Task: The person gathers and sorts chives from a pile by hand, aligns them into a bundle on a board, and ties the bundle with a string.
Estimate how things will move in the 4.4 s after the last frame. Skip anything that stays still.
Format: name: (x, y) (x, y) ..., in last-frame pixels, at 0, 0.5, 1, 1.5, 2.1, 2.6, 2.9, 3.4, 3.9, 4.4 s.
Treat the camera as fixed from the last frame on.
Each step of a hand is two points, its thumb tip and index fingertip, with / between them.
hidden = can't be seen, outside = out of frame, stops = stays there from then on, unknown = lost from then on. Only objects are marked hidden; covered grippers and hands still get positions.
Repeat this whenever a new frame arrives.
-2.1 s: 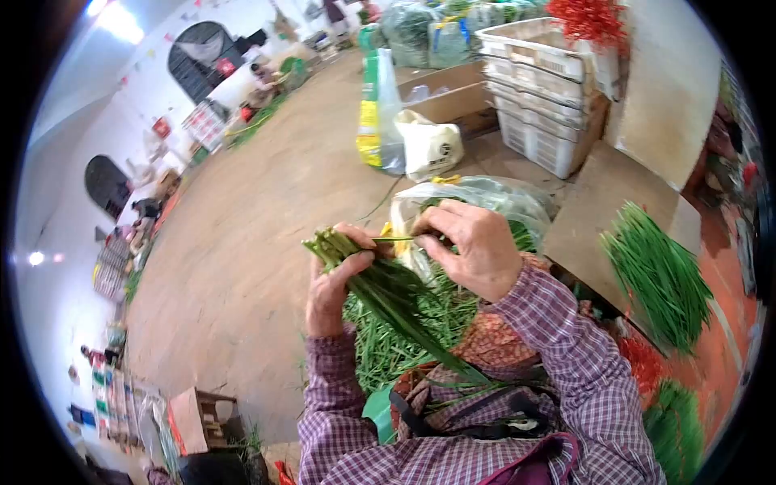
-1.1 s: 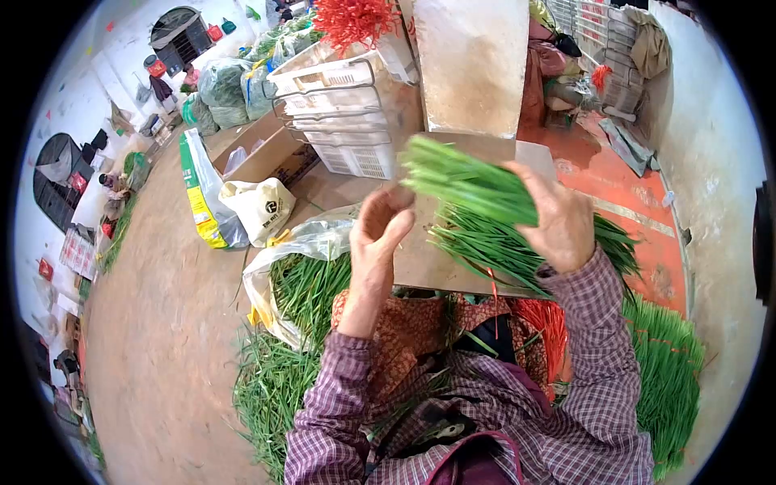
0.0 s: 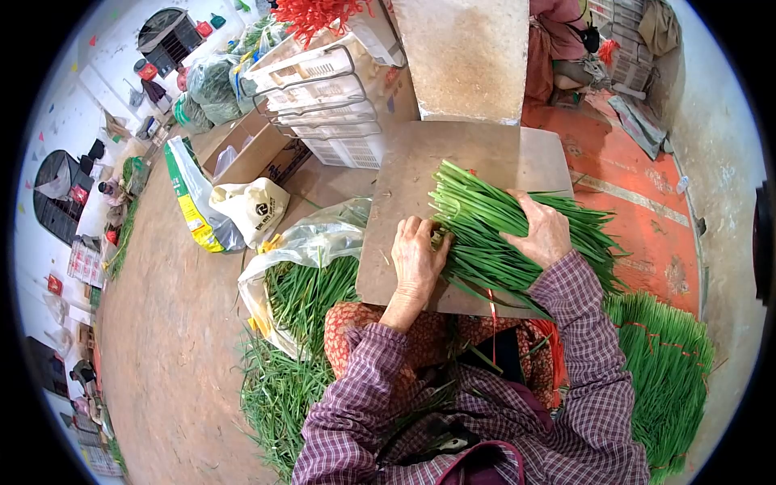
bunch of green chives: (500, 216) (496, 218) (492, 230) (489, 227) hidden hidden hidden hidden hidden hidden
clear plastic bag of chives: (303, 274) (303, 274) (303, 274) (303, 274) (303, 274) (303, 274) (290, 278) (313, 264) (319, 273) (334, 266)
left hand: (445, 235)/(435, 227) (382, 231)/(384, 226) (437, 273)/(432, 269) (410, 250)/(417, 256) (287, 394)/(281, 395) (328, 361)/(300, 344) (289, 360)/(279, 346) (301, 285)/(293, 281) stops
right hand: (505, 235)/(510, 192) (501, 244)/(506, 194) (494, 258)/(495, 209) (494, 255)/(494, 207) (493, 244)/(488, 202) (321, 306)/(312, 272) (279, 287)/(280, 278) (276, 221)/(279, 205) (301, 255)/(283, 239) (302, 263)/(287, 247)

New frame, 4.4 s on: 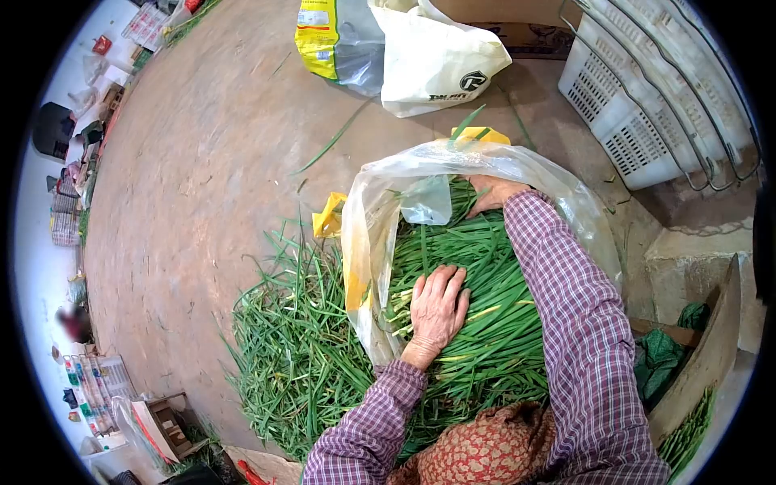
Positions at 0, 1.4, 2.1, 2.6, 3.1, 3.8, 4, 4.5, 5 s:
bunch of green chives: (458, 198) (409, 330) (609, 395) hidden (531, 417) hidden hidden outside outside
left hand: (464, 292)/(462, 270) (368, 323)/(374, 297) (402, 317)/(392, 283) (383, 279)/(388, 260) (417, 312)/(415, 273) outside outside outside outside
right hand: (474, 219)/(460, 167) (408, 372)/(404, 284) unknown

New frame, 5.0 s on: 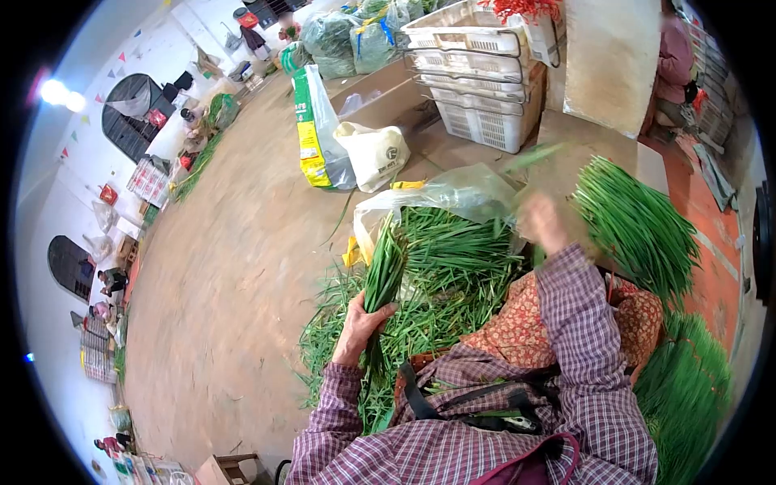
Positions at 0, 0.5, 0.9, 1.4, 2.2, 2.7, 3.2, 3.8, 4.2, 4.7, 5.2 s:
bunch of green chives: (381, 285) (403, 273) (394, 283) (399, 287) (398, 293) (403, 287) (409, 282) (415, 283) (406, 286) (413, 283) (388, 280)
left hand: (396, 306)/(389, 301) (422, 298)/(409, 276) (407, 299)/(407, 296) (406, 295)/(414, 296) (404, 299)/(412, 307) (423, 299)/(422, 290) (418, 290)/(424, 285) (430, 300)/(436, 292) (418, 295)/(420, 297) (433, 292)/(429, 290) (408, 288)/(407, 289)
right hand: (520, 196)/(515, 198) (431, 234)/(441, 225) (480, 233)/(488, 220) (431, 257)/(437, 247) (449, 250)/(448, 253) (523, 186)/(502, 202) (451, 230)/(449, 235) (427, 244)/(437, 219) (478, 206)/(481, 198) (430, 242)/(445, 231) (469, 216)/(483, 208)

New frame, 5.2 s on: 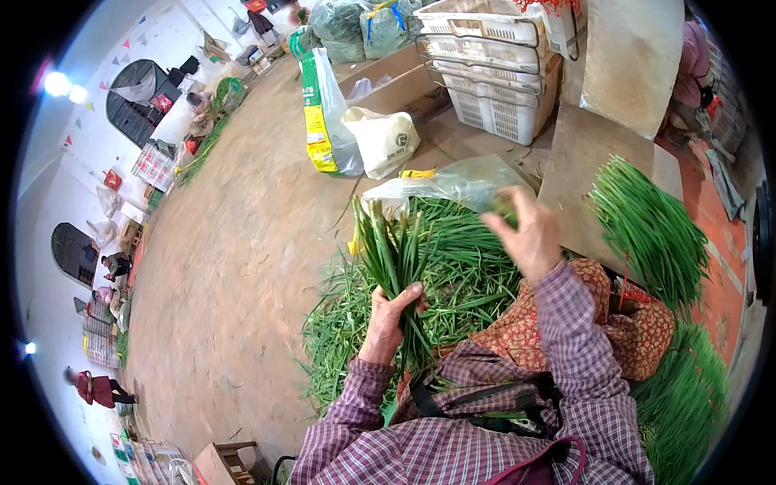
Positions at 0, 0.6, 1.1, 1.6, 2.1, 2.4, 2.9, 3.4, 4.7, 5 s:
bunch of green chives: (398, 276) (406, 279) (408, 279) (404, 284) (427, 293) (390, 285) (406, 281) (402, 284) (394, 279) (454, 277)
left hand: (418, 286)/(416, 286) (423, 285)/(422, 288) (423, 292)/(419, 284) (417, 293)/(418, 293) (422, 289)/(431, 283) (397, 285)/(408, 282) (420, 289)/(431, 284) (412, 290)/(424, 290) (408, 282)/(416, 274) (455, 295)/(461, 293)
right hand: (486, 212)/(501, 204) (469, 228)/(476, 225) (452, 227)/(463, 225) (451, 233)/(444, 227) (438, 234)/(433, 235) (540, 178)/(524, 190) (422, 239)/(435, 224) (447, 218)/(448, 213) (431, 288)/(438, 276) (450, 249)/(448, 217)

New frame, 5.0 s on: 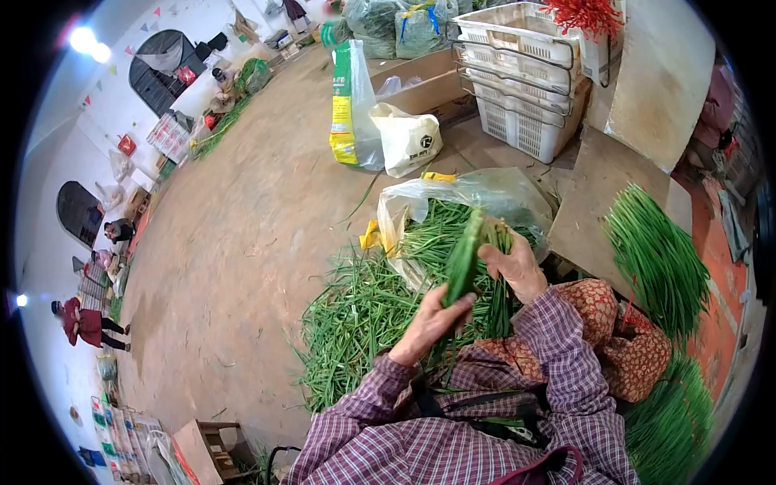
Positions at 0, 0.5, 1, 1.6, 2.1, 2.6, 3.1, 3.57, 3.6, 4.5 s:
bunch of green chives: (475, 279) (515, 270) (538, 265) (511, 287) (514, 312) (500, 305) (524, 282) (550, 294) (550, 294) (547, 302)
left hand: (473, 296)/(479, 296) (492, 316)/(497, 309) (447, 234)/(441, 182) (513, 224)/(529, 217) (497, 234)/(515, 230) (478, 236)/(487, 228) (428, 180)/(440, 182) (479, 241)/(477, 230) (492, 251)/(483, 234) (513, 282)/(506, 280)
right hand: (478, 251)/(475, 221) (533, 213)/(525, 211) (540, 204)/(532, 197) (549, 209)/(543, 198) (512, 285)/(521, 281) (561, 271)/(557, 257) (518, 300)/(510, 283) (559, 292)/(530, 310) (559, 292)/(531, 310) (558, 301)/(538, 332)

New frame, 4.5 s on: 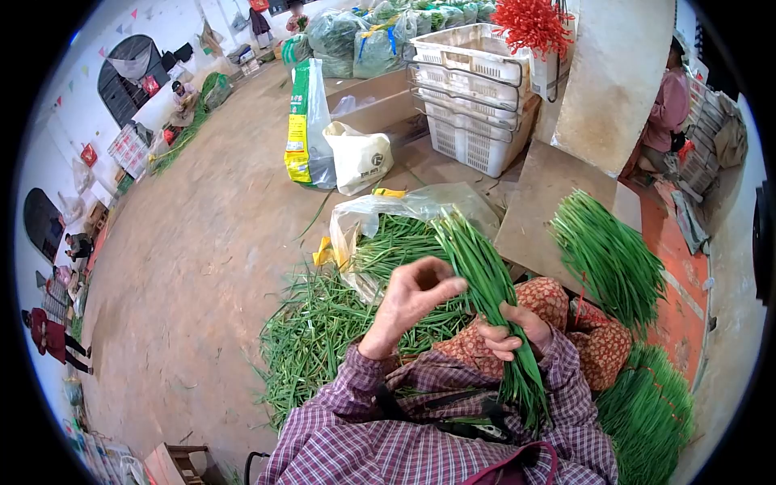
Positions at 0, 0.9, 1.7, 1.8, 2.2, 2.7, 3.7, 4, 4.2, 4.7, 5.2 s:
bunch of green chives: (495, 297) (462, 299) (464, 293) (464, 293) (460, 299) (455, 301) (457, 305) (470, 303) (464, 294) (472, 290) (480, 286)
left hand: (460, 280)/(453, 280) (450, 276)/(436, 236) (429, 284)/(423, 274) (419, 279)/(414, 273) (426, 269)/(398, 233) (397, 258)/(396, 247) (408, 262)/(411, 256) (341, 253)/(352, 253) (367, 266)/(389, 261) (331, 217)/(348, 194) (459, 267)/(453, 251)
right hand: (505, 296)/(488, 326) (454, 332)/(469, 299) (464, 321)/(485, 287) (466, 322)/(486, 288) (465, 326)/(481, 289) (471, 328)/(483, 294) (478, 331)/(486, 299) (487, 333)/(497, 299) (483, 327)/(496, 290) (493, 315)/(502, 294) (497, 316)/(510, 287)

